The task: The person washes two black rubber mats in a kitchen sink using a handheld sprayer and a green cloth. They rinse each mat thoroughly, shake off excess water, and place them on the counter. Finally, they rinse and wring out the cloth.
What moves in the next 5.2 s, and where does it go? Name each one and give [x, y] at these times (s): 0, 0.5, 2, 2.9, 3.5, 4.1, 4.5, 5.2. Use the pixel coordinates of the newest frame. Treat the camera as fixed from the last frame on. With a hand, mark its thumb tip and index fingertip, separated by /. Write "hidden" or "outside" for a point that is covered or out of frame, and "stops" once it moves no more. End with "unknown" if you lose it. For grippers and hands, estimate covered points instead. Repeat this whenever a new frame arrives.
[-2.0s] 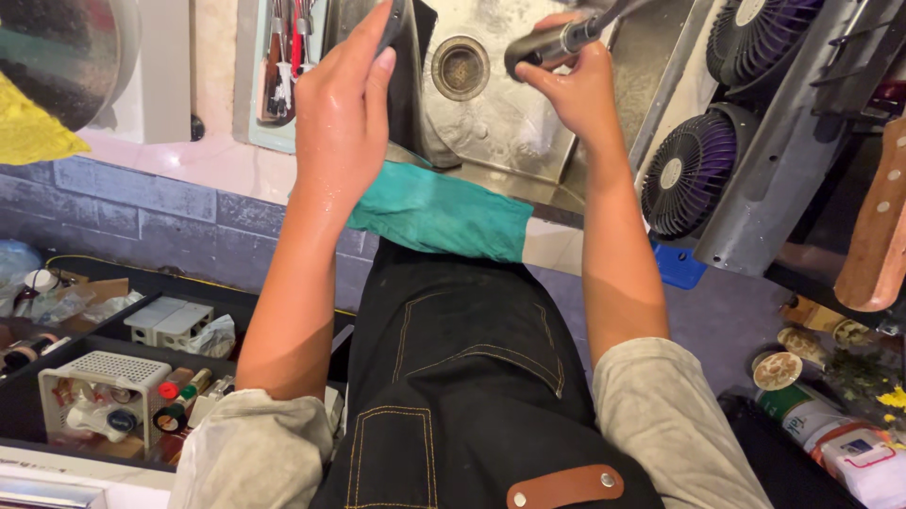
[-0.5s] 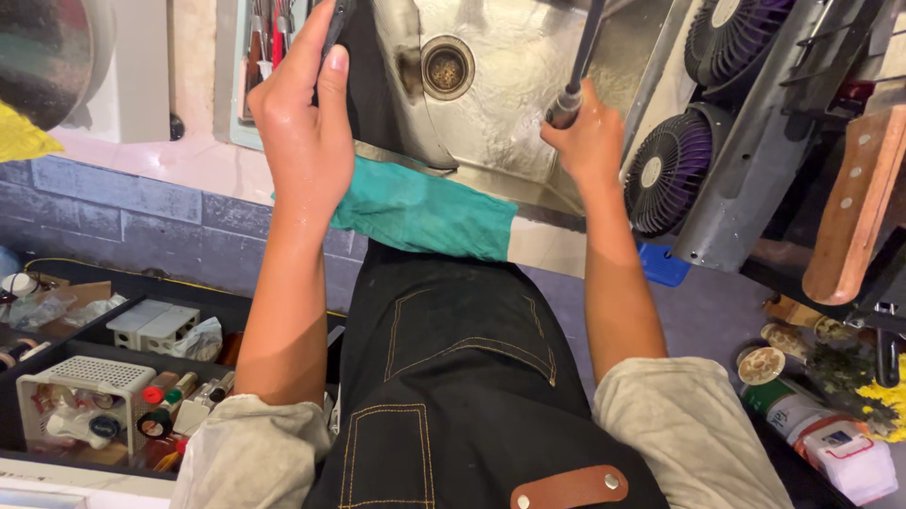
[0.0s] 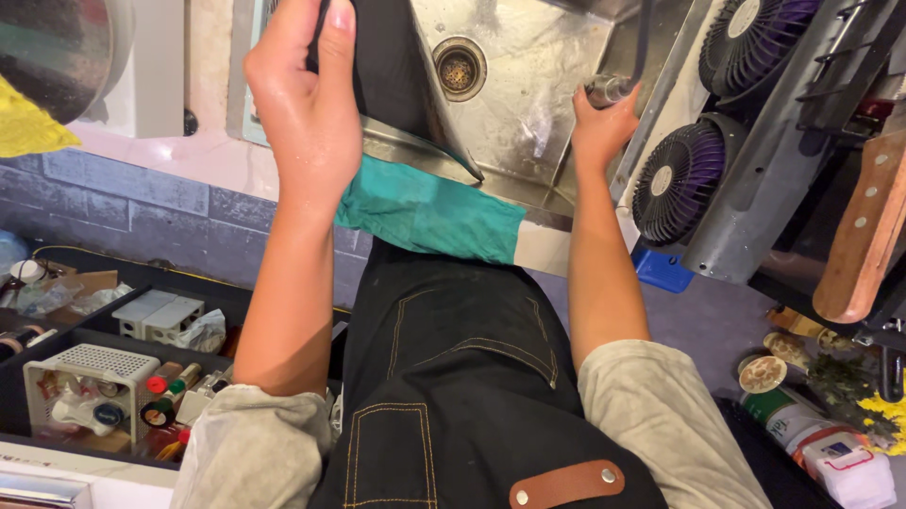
black rubber mat: [396, 73] [415, 73] [465, 81] [455, 52] [400, 42] outside [403, 34] [411, 12]
steel faucet sprayer: [609, 91] [599, 79] [572, 81] outside stops
left hand: [343, 7]/outside outside [382, 111]/[368, 85] [415, 60]/[405, 31] [414, 124]/[453, 129] [356, 54]/[370, 41] outside [334, 23]/[328, 20]
right hand: [577, 87]/[623, 79] [576, 77]/[605, 73] [544, 75]/[576, 65] outside [427, 71]/[446, 72] outside [501, 111]/[504, 83] [508, 209]/[509, 178]

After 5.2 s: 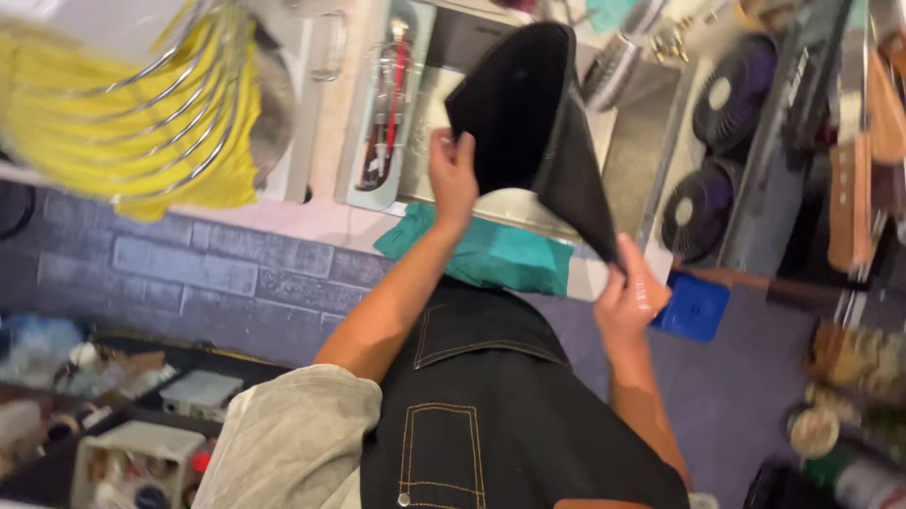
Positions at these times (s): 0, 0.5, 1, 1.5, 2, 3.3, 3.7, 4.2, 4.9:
black rubber mat: [538, 127] [526, 136] [512, 231] [366, 258] [47, 302] outside outside outside outside
black rubber mat: hidden hidden hidden hidden [176, 38] [176, 38] [176, 38] [176, 38] [192, 110]
left hand: [467, 137]/[459, 135] [519, 126]/[505, 118] [546, 111]/[541, 104] [456, 215]/[450, 178] [154, 210]/[142, 198] outside outside outside [47, 82]/[37, 90]
right hand: [620, 263]/[626, 236] [525, 191]/[525, 181] [538, 179]/[530, 168] [459, 255]/[455, 249] [200, 268]/[197, 265] [334, 23]/[343, 26] outside [257, 54]/[285, 47] [293, 159]/[313, 149]

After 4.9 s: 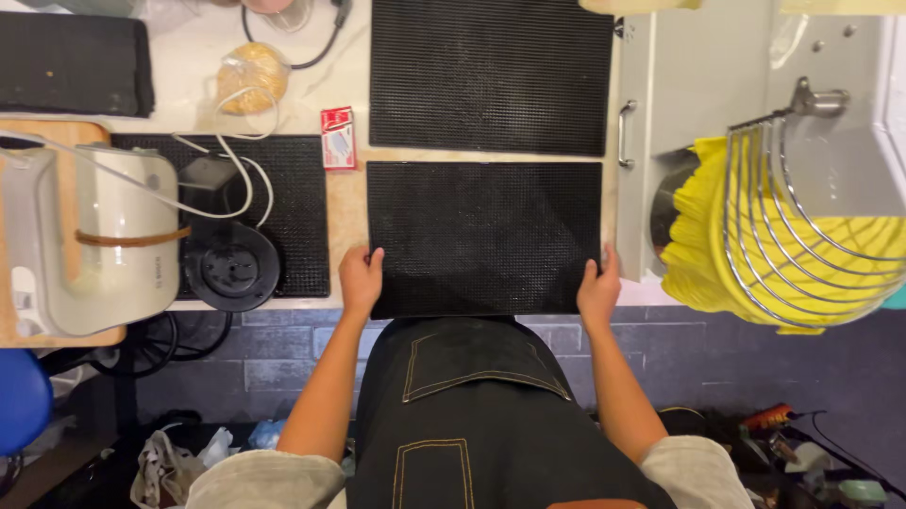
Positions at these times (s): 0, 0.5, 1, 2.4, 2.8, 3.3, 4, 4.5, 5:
black rubber mat: [484, 238] [482, 248] [413, 192] hidden hidden hidden hidden hidden hidden
green cloth: [897, 298] [897, 298] [897, 298] outside outside outside outside outside outside
left hand: [380, 250]/[371, 258] [377, 255]/[361, 258] [431, 290]/[436, 280] [794, 195]/[772, 199] [856, 159]/[847, 157] outside outside outside [865, 137]/[849, 137]
right hand: [591, 260]/[605, 245] [584, 278]/[602, 259] [446, 297]/[452, 277] outside outside outside outside outside outside

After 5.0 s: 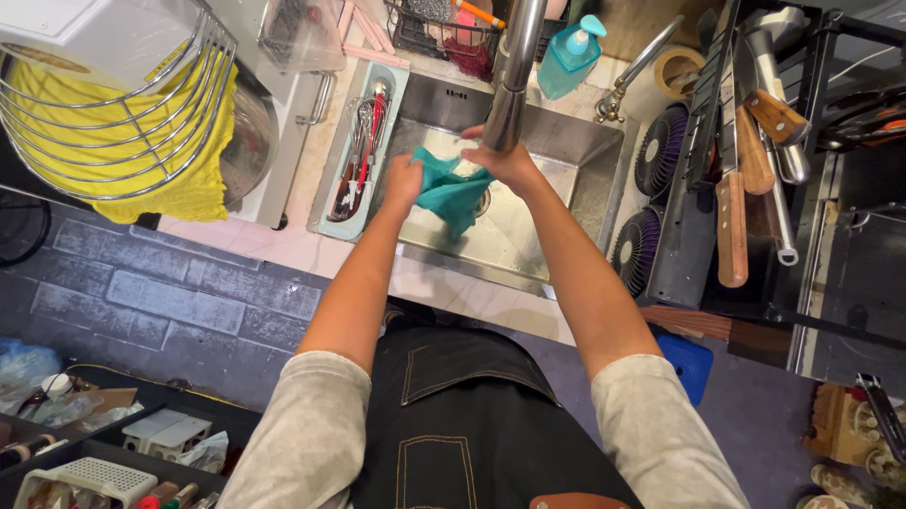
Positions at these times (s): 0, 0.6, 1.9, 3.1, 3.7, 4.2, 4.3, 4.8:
green cloth: [453, 191] [458, 201] [578, 205] [517, 212] [534, 209] [528, 210] [528, 205] [512, 213]
left hand: [418, 162]/[419, 162] [470, 162]/[466, 159] [487, 207]/[496, 205] [508, 183]/[497, 178] [494, 174]/[512, 162] [517, 173]/[527, 180] [523, 169]/[526, 170] [499, 161]/[506, 168]
right hand: [464, 153]/[466, 139] [488, 164]/[486, 156] [634, 192]/[621, 193] [523, 188]/[525, 179] [476, 206]/[484, 210] [520, 165]/[519, 164] [527, 165]/[524, 165] [503, 173]/[502, 173]

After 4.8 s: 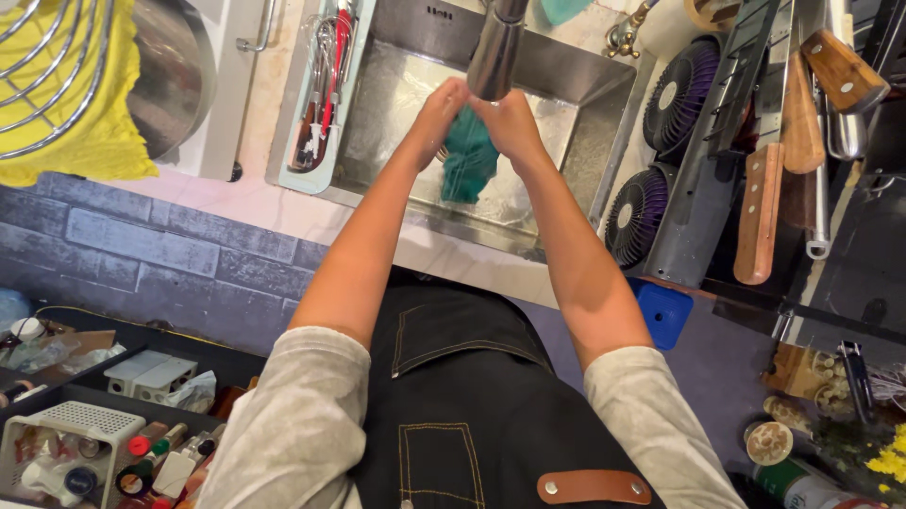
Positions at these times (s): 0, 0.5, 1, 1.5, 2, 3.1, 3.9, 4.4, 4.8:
green cloth: [469, 153] [478, 133] [493, 184] [486, 160] [485, 147] [455, 134] [443, 131] [438, 148] [432, 150]
left hand: [469, 84]/[478, 91] [441, 108]/[465, 112] [508, 110]/[510, 101] [473, 101]/[499, 107] [500, 113]/[503, 115] [439, 119]/[446, 120] [415, 129]/[421, 128] [418, 151]/[426, 157] [420, 151]/[430, 154]
right hand: [472, 98]/[472, 98] [498, 81]/[493, 95] [464, 111]/[474, 113] [468, 90]/[472, 97] [504, 99]/[498, 98] [471, 92]/[478, 102] [467, 76]/[485, 89] [466, 79]/[470, 101] [463, 66]/[464, 85]

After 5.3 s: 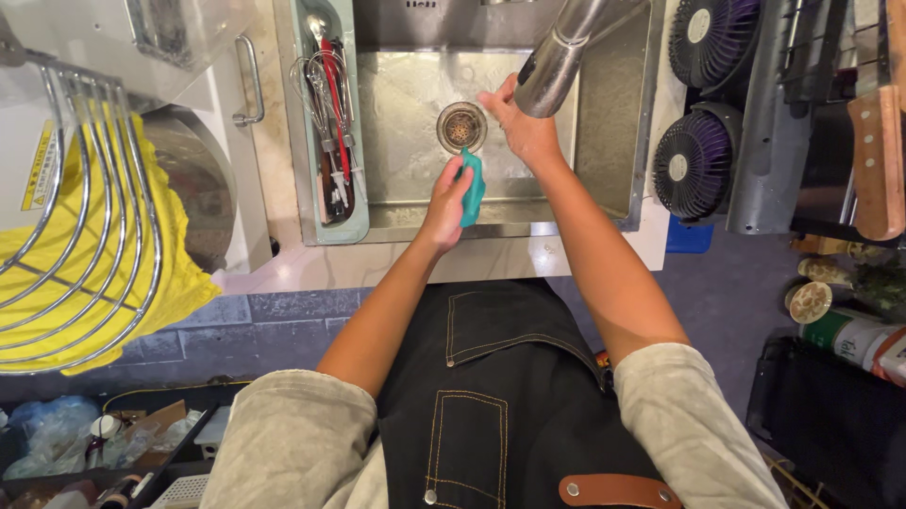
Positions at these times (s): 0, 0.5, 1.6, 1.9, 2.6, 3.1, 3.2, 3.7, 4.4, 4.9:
green cloth: [471, 188] [483, 145] [554, 137] [547, 140] [550, 140] [540, 145] [528, 144] [515, 170] [535, 128] hidden
left hand: [470, 169]/[477, 162] [469, 127]/[479, 127] [525, 130]/[500, 124] [525, 101]/[533, 91] [537, 153]/[529, 131] [469, 149]/[478, 146] [462, 132]/[474, 126] [493, 125]/[507, 125] [476, 124]/[486, 99] [480, 105]/[472, 103]
right hand: [482, 95]/[500, 107] [518, 131]/[520, 122] [595, 98]/[586, 106] [586, 102]/[575, 110] [568, 109]/[561, 121] [629, 99]/[611, 114] [608, 89]/[592, 100] [506, 120]/[512, 124] [588, 101]/[583, 113] [450, 137]/[448, 107]

